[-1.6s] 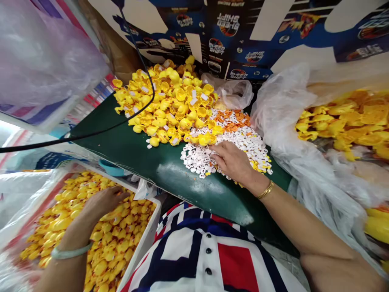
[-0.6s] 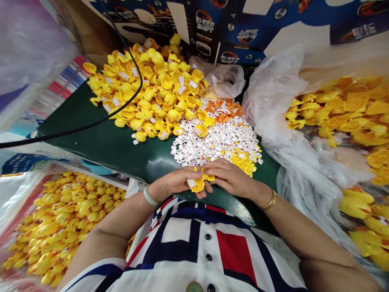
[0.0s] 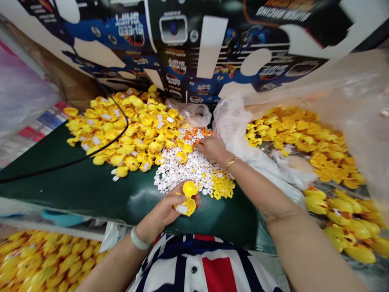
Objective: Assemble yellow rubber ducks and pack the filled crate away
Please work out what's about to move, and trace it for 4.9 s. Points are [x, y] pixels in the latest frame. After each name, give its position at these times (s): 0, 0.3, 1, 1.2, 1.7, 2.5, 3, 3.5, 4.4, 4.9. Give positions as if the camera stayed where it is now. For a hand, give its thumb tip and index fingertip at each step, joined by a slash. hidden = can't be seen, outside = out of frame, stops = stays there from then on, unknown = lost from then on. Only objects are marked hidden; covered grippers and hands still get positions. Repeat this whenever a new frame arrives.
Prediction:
yellow duck half-shell with white insert: [188, 200] [190, 201] [205, 218] [205, 221] [204, 211] [203, 205] [205, 209] [208, 207] [211, 213] [203, 201]
small orange duck beak: hidden hidden [216, 204] [215, 209] [213, 200] [212, 193] [214, 197] [217, 197] [220, 197] [216, 197]
small white duck eye piece: hidden hidden hidden hidden hidden hidden [221, 200] [222, 193] [222, 191] hidden
left hand: [186, 197]/[193, 187] [195, 187]/[197, 184] [218, 208]/[216, 202] [217, 212]/[214, 205] [215, 203]/[212, 196] [213, 194]/[209, 192] [215, 197]/[211, 194] [218, 199]/[214, 193] [218, 198]/[212, 192] [204, 175]/[207, 186]
right hand: [197, 145]/[198, 147] [198, 144]/[198, 145] [215, 213]/[214, 207] [216, 219]/[215, 214] [239, 176]/[238, 178] [220, 200]/[215, 197] [220, 201]/[219, 201] [220, 196]/[221, 194] [217, 204]/[220, 188] [224, 199]/[221, 189]

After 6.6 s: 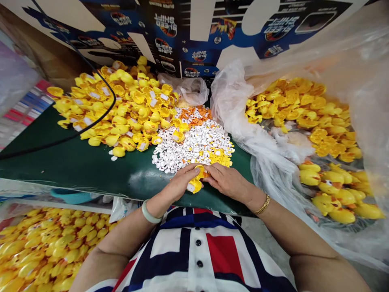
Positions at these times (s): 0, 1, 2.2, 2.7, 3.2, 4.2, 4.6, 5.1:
yellow duck half-shell with white insert: [196, 180] [187, 176] [198, 167] [198, 166] [198, 169] [215, 186] [213, 182] [207, 180]
yellow duck outer half-shell: hidden hidden hidden [257, 114] [235, 180] [242, 175] [242, 180] [213, 181]
small orange duck beak: [205, 173] [195, 166] [206, 158] [207, 157] [207, 160] [228, 182] hidden hidden
left hand: [201, 169]/[205, 166] [186, 162]/[195, 160] [199, 152]/[203, 152] [200, 151]/[204, 151] [201, 154]/[205, 154] [224, 172]/[228, 174] [214, 161]/[226, 171] [203, 158]/[222, 166]
right hand: [205, 180]/[202, 169] [209, 174]/[209, 173] [250, 124]/[246, 126] [257, 118]/[257, 113] [246, 182]/[230, 178] [234, 184]/[240, 171] [234, 186]/[239, 173] [207, 195]/[205, 176]

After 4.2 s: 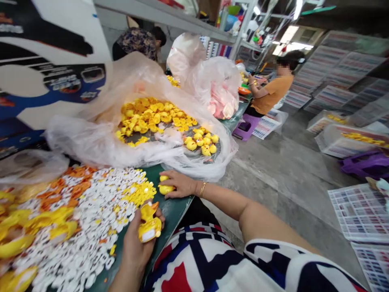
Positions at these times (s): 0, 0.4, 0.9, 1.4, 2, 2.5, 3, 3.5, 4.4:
yellow duck half-shell with white insert: [150, 224] [148, 221] [141, 228] [141, 246] [136, 244] [124, 247] [125, 270] hidden hidden
yellow duck outer half-shell: [165, 186] [167, 190] [141, 225] [140, 240] [136, 241] [123, 247] [125, 270] hidden hidden
yellow duck half-shell with white insert: [61, 225] [61, 225] [61, 225] [61, 225] [61, 225] [61, 225] [61, 225] [61, 225] [90, 223]
small orange duck beak: [156, 207] hidden hidden hidden hidden [112, 243] hidden hidden hidden
left hand: [144, 207]/[152, 201] [129, 209]/[149, 200] [117, 219]/[142, 202] [120, 227]/[135, 215] [146, 247]/[128, 233] [124, 249]/[111, 240] [98, 258]/[120, 249] unknown
right hand: [166, 198]/[161, 185] [167, 200]/[161, 188] [149, 242]/[131, 232] [147, 259]/[119, 243] [136, 260]/[128, 242] [133, 259]/[126, 237] outside/[123, 262] [110, 275]/[115, 272] [105, 210]/[105, 209]

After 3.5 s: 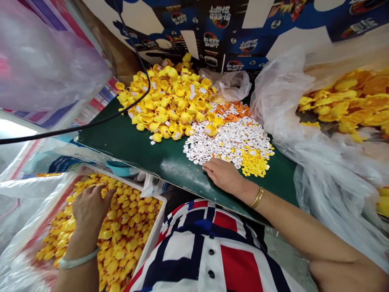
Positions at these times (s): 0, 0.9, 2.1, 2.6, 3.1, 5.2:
yellow duck half-shell with white insert: [213, 127] [223, 137] [215, 172] [216, 175] [222, 185] [223, 185]
left hand: [111, 188]/[113, 187] [220, 146]/[218, 142] [224, 171]/[226, 161] [230, 167]/[226, 166] [238, 180]/[236, 176] [230, 174]/[233, 176]
right hand: [204, 170]/[205, 171] [242, 140]/[239, 139] [219, 123]/[217, 125] [235, 167]/[231, 169] [238, 171]/[232, 170] [235, 188]/[232, 174]

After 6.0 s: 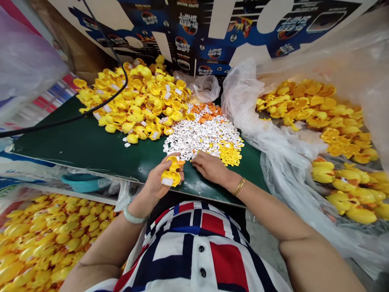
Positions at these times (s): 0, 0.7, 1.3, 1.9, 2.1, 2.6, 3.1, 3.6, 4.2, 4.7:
yellow duck half-shell with white insert: [172, 172] [193, 160] [208, 162] [214, 167] [214, 168] [206, 168] [201, 169] [200, 171] [198, 178] [199, 181]
yellow duck outer half-shell: hidden hidden hidden hidden [287, 118] [239, 177] [229, 178] [229, 174] [201, 177] [201, 177]
small orange duck beak: [181, 164] [198, 151] [215, 153] [224, 160] [224, 160] [214, 159] [210, 161] [208, 165] hidden hidden
left hand: [173, 162]/[180, 155] [192, 146]/[194, 145] [209, 150]/[210, 150] [221, 156]/[218, 153] [221, 156]/[219, 153] [207, 154]/[210, 153] [200, 152]/[208, 156] [195, 149]/[207, 157] [192, 151]/[208, 158] [193, 155]/[213, 161]
right hand: [195, 165]/[193, 165] [202, 171]/[201, 169] [210, 177]/[210, 174] [286, 119]/[291, 116] [285, 117]/[288, 115] [240, 170]/[236, 164] [238, 183]/[226, 174] [224, 184]/[223, 169] [204, 183]/[193, 177] [203, 183]/[191, 176]

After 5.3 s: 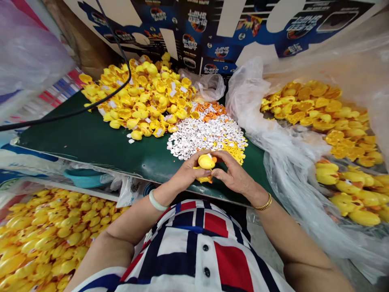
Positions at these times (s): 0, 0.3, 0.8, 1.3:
yellow duck half-shell with white insert: [206, 165] [207, 167] [197, 163] [196, 168]
yellow duck outer half-shell: [207, 161] [208, 165] [199, 163] [197, 169]
left hand: [211, 172]/[210, 151] [210, 175]/[209, 157] [198, 154]/[197, 148] [200, 151]/[199, 154]
right hand: [212, 172]/[209, 153] [202, 172]/[205, 160] [197, 173]/[202, 158] [200, 176]/[198, 162]

